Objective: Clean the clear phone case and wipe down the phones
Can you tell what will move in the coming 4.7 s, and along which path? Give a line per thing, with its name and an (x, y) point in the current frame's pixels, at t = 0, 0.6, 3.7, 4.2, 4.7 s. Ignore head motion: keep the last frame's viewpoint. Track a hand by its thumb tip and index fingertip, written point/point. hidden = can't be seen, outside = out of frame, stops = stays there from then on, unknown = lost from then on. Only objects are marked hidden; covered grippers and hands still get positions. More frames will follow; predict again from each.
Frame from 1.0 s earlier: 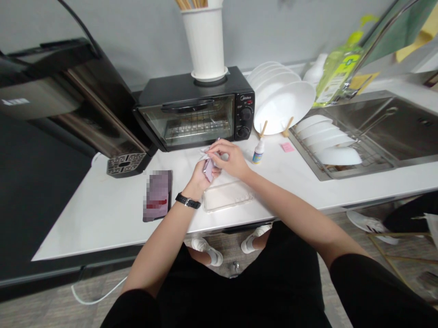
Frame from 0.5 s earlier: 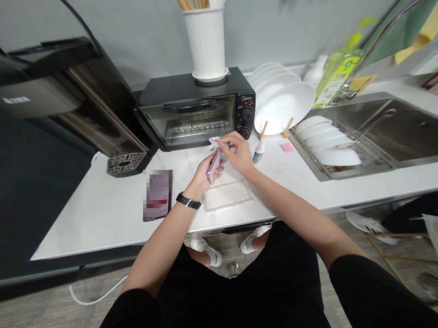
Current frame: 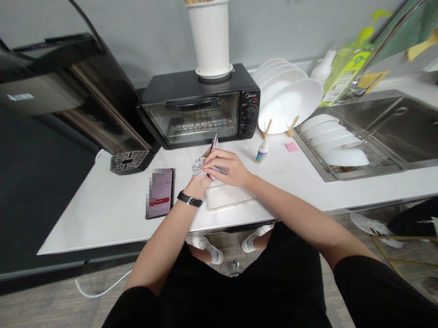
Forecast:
lilac smartphone: (212, 152) (221, 160) (221, 154) (218, 152) (216, 151)
white cleaning wipe: (201, 167) (224, 136) (217, 142) (207, 159) (214, 140)
left hand: (203, 150)/(207, 146) (224, 154)/(229, 146) (222, 159)/(227, 156) unknown
right hand: (205, 171)/(201, 172) (234, 134)/(225, 136) (225, 144)/(217, 144) (211, 163)/(204, 163) (222, 145)/(213, 136)

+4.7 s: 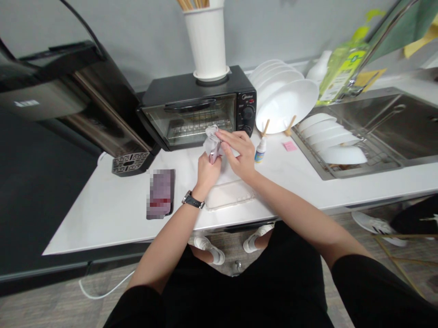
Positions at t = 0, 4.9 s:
white cleaning wipe: (211, 140) (200, 155)
right hand: (220, 145)/(211, 137) (219, 160)/(199, 153)

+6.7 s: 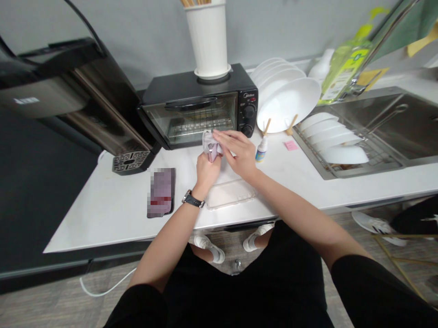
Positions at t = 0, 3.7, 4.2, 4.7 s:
lilac smartphone: (214, 150) (226, 144) (220, 145) hidden
white cleaning wipe: (209, 140) (232, 131) (225, 133) (209, 146)
left hand: (219, 155)/(220, 155) (224, 150)/(222, 143) (221, 150)/(222, 144) unknown
right hand: (222, 144)/(208, 136) (241, 133)/(235, 124) (228, 137)/(226, 126) (212, 154)/(203, 151)

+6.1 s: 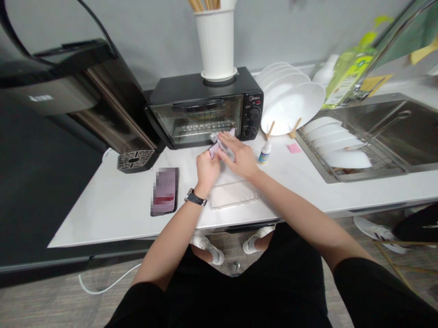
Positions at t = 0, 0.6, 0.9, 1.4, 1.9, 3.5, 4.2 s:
lilac smartphone: (220, 144) (222, 145) (223, 144) (229, 141) (223, 145) (222, 145) (227, 140)
white cleaning wipe: (217, 138) (229, 132) (231, 133) (206, 149) (228, 135) (227, 135) (204, 147)
right hand: (217, 153)/(213, 136) (227, 140)/(225, 127) (225, 141)/(229, 127) (217, 157)/(205, 151) (226, 138)/(224, 131) (226, 140)/(221, 128) (216, 158)/(205, 146)

